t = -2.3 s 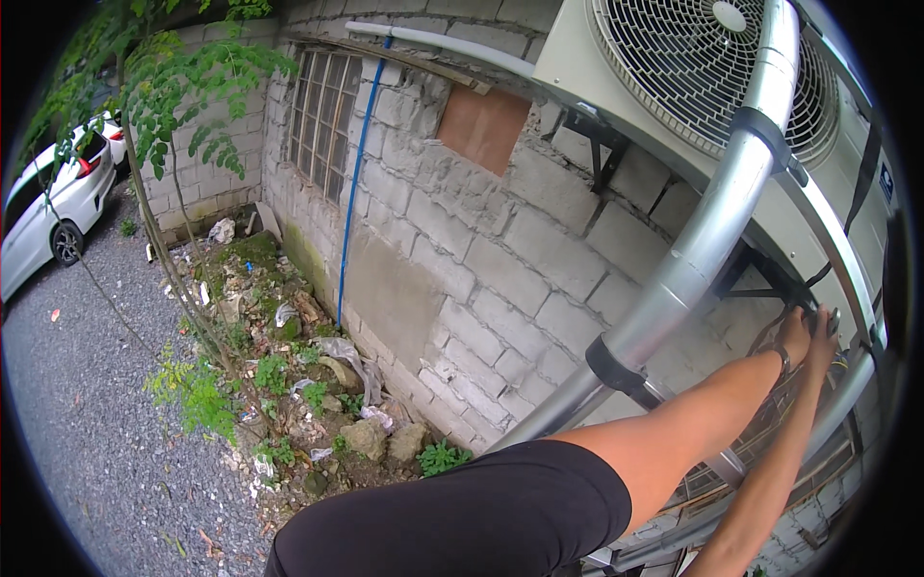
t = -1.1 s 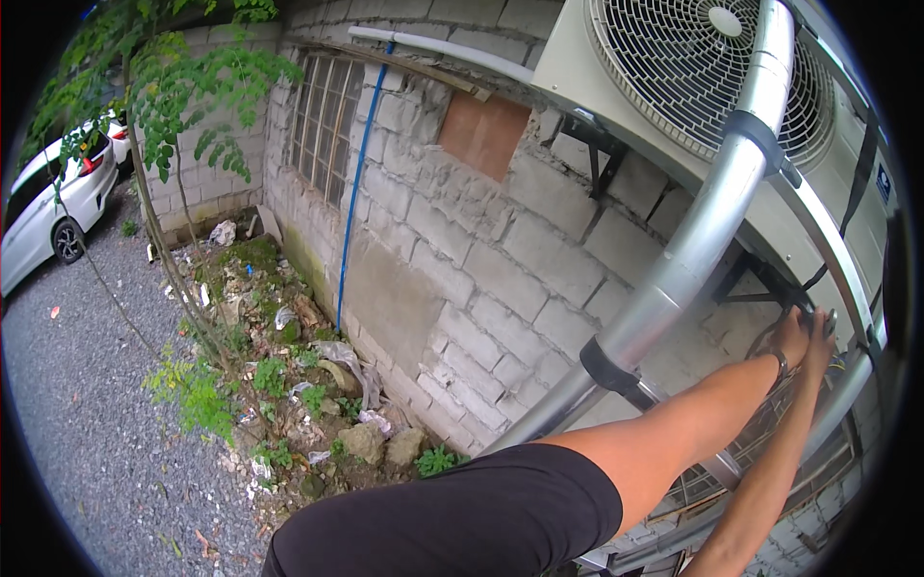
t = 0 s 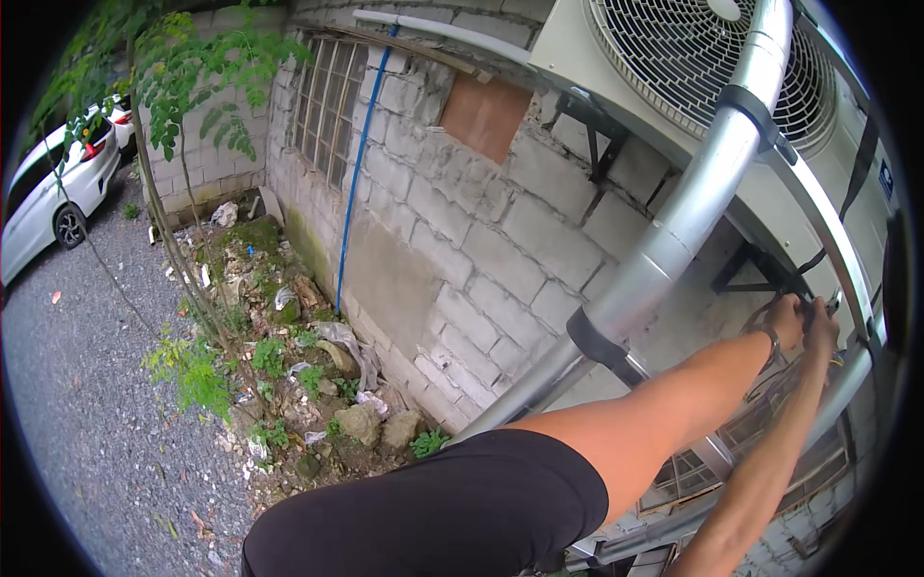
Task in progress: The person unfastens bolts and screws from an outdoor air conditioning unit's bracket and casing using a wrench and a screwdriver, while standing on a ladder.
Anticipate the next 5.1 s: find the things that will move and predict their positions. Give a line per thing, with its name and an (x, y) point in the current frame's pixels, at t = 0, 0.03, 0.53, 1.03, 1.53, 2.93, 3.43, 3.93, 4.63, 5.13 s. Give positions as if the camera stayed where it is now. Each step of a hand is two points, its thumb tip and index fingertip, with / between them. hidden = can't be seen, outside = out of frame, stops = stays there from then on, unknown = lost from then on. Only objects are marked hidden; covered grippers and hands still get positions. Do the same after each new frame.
silver adjustable wrench: (833, 306) (830, 295) (822, 297) (815, 293) (815, 297) (819, 302) (825, 318) (815, 306) (780, 301) (751, 298)
left hand: (799, 306)/(797, 308) (800, 302)/(798, 305) (794, 302)/(790, 299) (788, 294)/(785, 289) (794, 299)/(788, 292) (796, 307)/(795, 304) (802, 321)/(801, 326) (792, 305)/(795, 301) (802, 293)/(803, 293) (796, 273)/(790, 267)
right hand: (817, 288)/(811, 299) (819, 283)/(813, 293) (811, 290)/(804, 294) (803, 282)/(798, 289) (806, 288)/(800, 290) (809, 294)/(803, 294) (814, 308)/(806, 311) (810, 292)/(800, 294) (791, 298)/(787, 284) (789, 295)/(783, 295)

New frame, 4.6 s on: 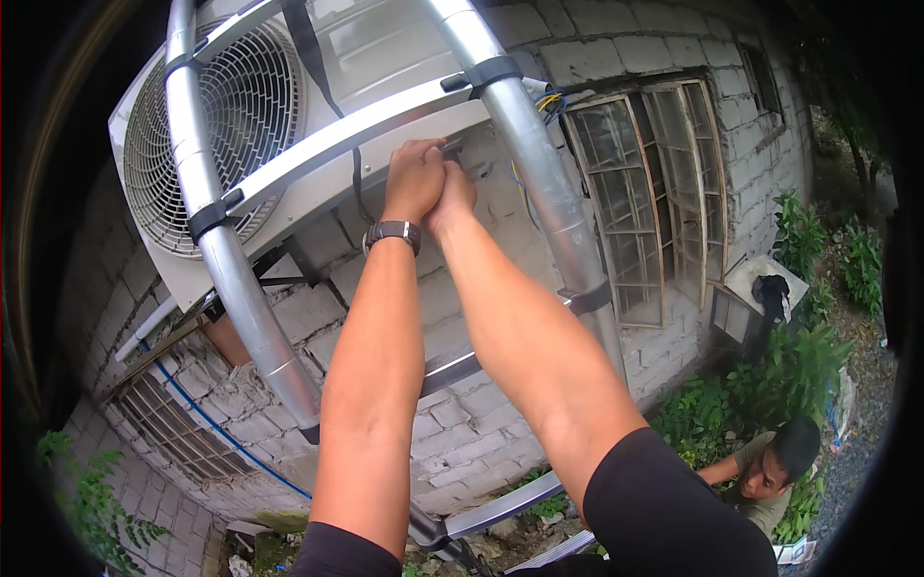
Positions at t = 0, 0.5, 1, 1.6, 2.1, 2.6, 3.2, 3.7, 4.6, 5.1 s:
silver adjustable wrench: (439, 178) (423, 212) (420, 219) (423, 214) (424, 217) (431, 212) (428, 212) (426, 214) (438, 210) (437, 211)
left hand: (433, 151)/(442, 144) (426, 144)/(421, 147) (429, 144)/(408, 150) (428, 146)/(424, 150) (426, 146)/(416, 148) (430, 144)/(424, 143) (433, 144)/(416, 152) (434, 145)/(422, 151) (434, 148)/(438, 147) (435, 145)/(431, 149)

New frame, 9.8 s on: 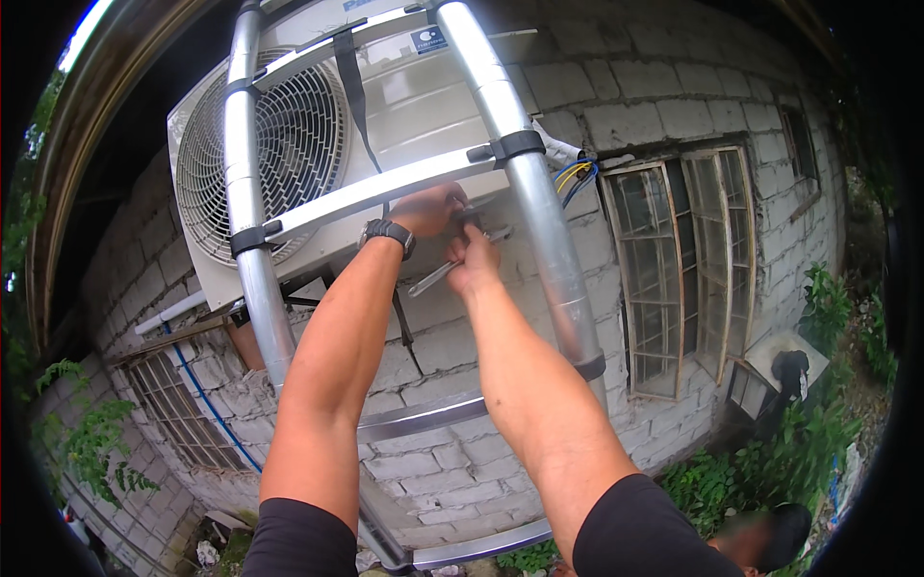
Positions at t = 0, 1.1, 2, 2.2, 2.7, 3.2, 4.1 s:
silver adjustable wrench: (456, 261) (458, 262) (456, 262) (457, 260) (455, 259) (465, 259) (499, 294)
left hand: (468, 202)/(456, 204) (459, 198)/(451, 198) (466, 199)/(454, 198) (460, 199)/(446, 198) (454, 191)/(448, 188) (437, 206)/(438, 202) (460, 246)/(464, 236)
right hand: (466, 222)/(462, 224) (467, 221)/(464, 224) (467, 221)/(466, 225) (467, 220)/(464, 225) (466, 218)/(467, 227) (466, 221)/(465, 232) (476, 232)/(481, 240)

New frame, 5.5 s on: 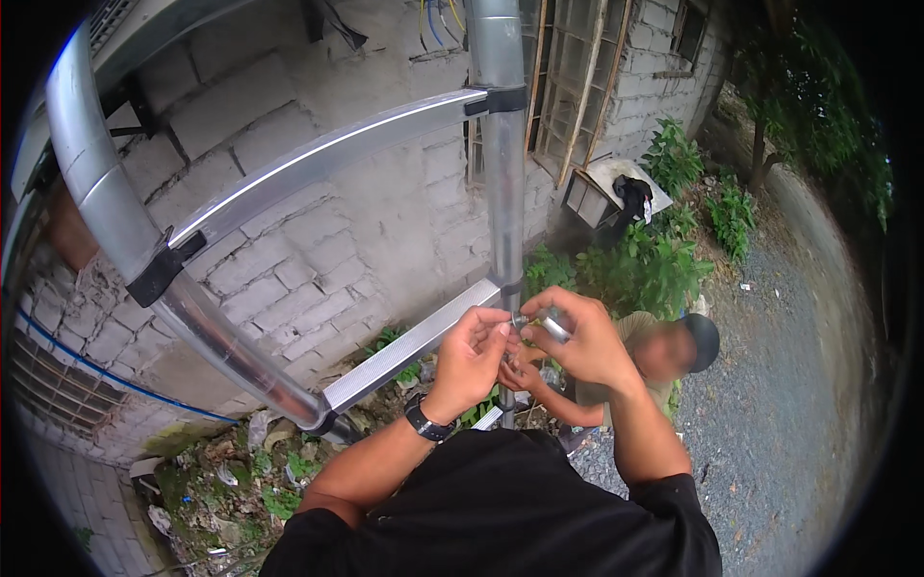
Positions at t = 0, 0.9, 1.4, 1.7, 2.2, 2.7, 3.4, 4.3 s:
silver adjustable wrench: (554, 327) (599, 366) (596, 374) (593, 370) (588, 384) (593, 422) (615, 414) (396, 54)
small metal bolt: (517, 320) (562, 361) (569, 378) (567, 381) (565, 390) (575, 402) (151, 334) hidden
left hand: (507, 327)/(510, 320) (553, 361)/(559, 356) (559, 377)/(565, 374) (560, 376)/(564, 376) (559, 387)/(560, 385) (561, 420)/(574, 398) (137, 355)/(141, 340) (40, 187)/(44, 152)
right hand: (532, 329)/(532, 313) (568, 372)/(573, 358) (570, 379)/(574, 373) (572, 375)/(573, 374) (568, 389)/(568, 383) (586, 394)/(580, 415) (607, 403)/(600, 407) (395, 80)/(371, 42)

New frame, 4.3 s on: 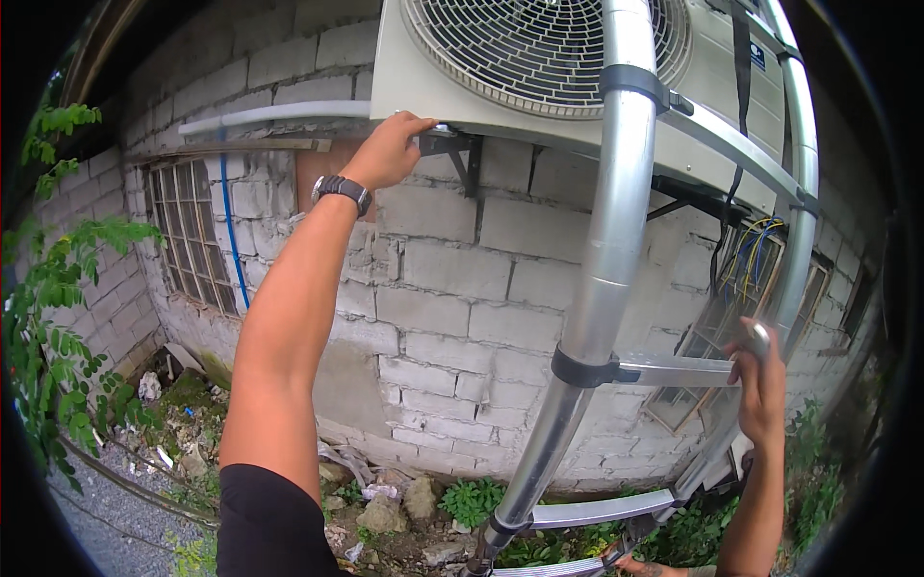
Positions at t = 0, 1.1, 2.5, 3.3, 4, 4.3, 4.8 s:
silver adjustable wrench: (754, 338) (469, 153) (467, 154) (481, 161) stops
right hand: (746, 352)/(746, 322) (457, 157)/(466, 154) (447, 157)/(467, 153) (474, 166)/(470, 155) (472, 158)/(455, 143) (457, 160)/(453, 151) (465, 161)/(464, 150)

